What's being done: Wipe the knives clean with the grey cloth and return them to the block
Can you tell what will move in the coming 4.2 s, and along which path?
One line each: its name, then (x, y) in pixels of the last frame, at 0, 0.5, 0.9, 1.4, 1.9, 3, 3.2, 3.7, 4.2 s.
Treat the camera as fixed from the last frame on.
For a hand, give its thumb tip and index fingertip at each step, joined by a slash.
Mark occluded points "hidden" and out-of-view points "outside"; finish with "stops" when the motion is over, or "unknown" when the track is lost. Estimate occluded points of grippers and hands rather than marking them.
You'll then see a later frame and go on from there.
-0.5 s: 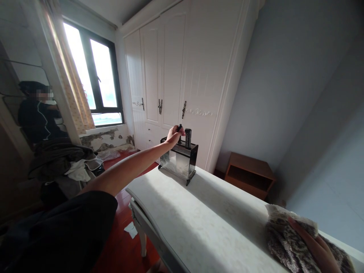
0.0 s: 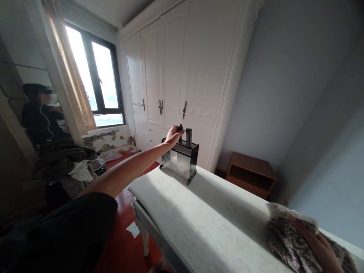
grey patterned cloth: (301, 241) (301, 241) (305, 248) (311, 255) outside outside outside outside outside
left hand: (184, 130)/(182, 130) (176, 127)/(178, 124) (203, 163)/(206, 164) (226, 212)/(232, 216) (226, 211)/(230, 214) (227, 211)/(229, 213) (227, 211)/(229, 213) (226, 211)/(228, 213) (223, 211)/(227, 215)
right hand: (288, 218)/(285, 215) (284, 221)/(288, 218) (287, 218)/(289, 218) (299, 226)/(297, 222) outside outside outside outside outside

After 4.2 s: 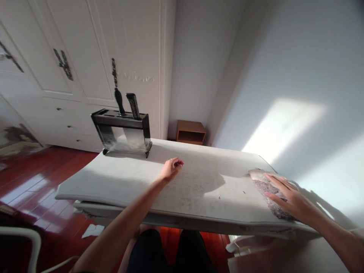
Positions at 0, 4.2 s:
knife with curved black handle: (122, 111) (240, 123)
black and clear knife block: (123, 134) (240, 142)
right hand: (267, 192)/(264, 176) (258, 142)/(251, 131)

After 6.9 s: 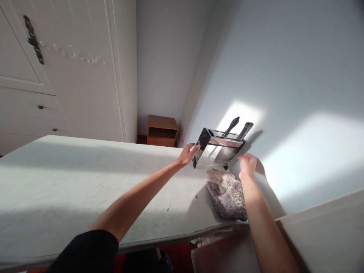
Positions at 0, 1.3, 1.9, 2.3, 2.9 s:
black and clear knife block: (217, 150) (204, 149) stops
left hand: (199, 145)/(198, 145) (125, 161)/(118, 168) (131, 165)/(122, 173) (137, 167)/(129, 177) (136, 170)/(131, 179)
right hand: (238, 156)/(244, 154) (141, 175)/(137, 175) (135, 174)/(133, 176) (132, 170)/(133, 171) (132, 171)/(132, 172)

